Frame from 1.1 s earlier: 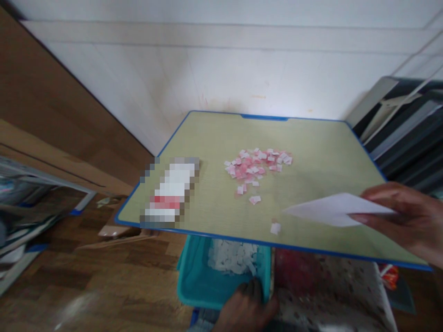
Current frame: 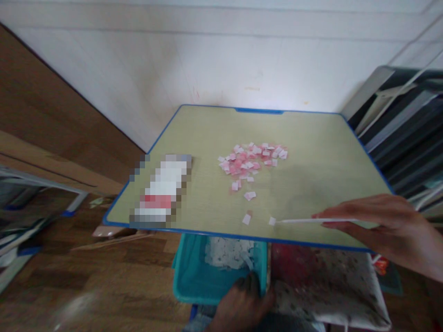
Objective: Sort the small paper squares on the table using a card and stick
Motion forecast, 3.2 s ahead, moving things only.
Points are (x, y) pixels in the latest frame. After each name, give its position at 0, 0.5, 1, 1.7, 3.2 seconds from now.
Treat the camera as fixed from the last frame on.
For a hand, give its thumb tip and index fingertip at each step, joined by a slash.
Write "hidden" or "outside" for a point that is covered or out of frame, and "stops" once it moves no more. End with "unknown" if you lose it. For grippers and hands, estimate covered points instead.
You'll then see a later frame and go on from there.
white card: (315, 220) (283, 219) (293, 210) (270, 225) (332, 226)
small white paper square: (272, 221) (248, 230) (247, 230) (236, 232) hidden
right hand: (332, 229)/(322, 226) (289, 222)/(277, 224) (306, 214)/(294, 215) (279, 230)/(268, 234) (355, 224)/(337, 227)

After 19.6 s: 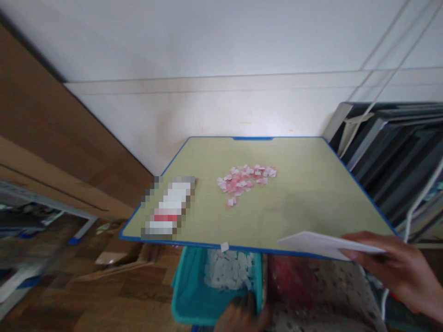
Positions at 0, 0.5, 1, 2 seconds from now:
white card: (324, 244) (305, 246) (252, 245) (312, 241)
right hand: (339, 254)/(330, 250) (320, 256)/(306, 251) (269, 248)/(251, 249) (327, 257)/(317, 249)

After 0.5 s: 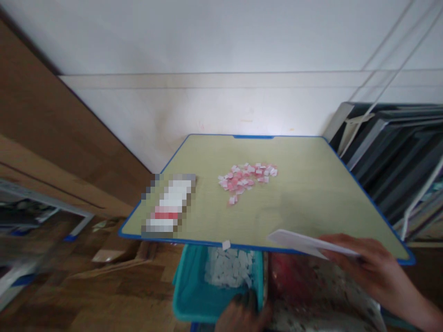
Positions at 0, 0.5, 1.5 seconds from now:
white card: (308, 244) (256, 244) (314, 239)
right hand: (323, 255)/(309, 249) (272, 246)/(254, 248) (330, 255)/(319, 248)

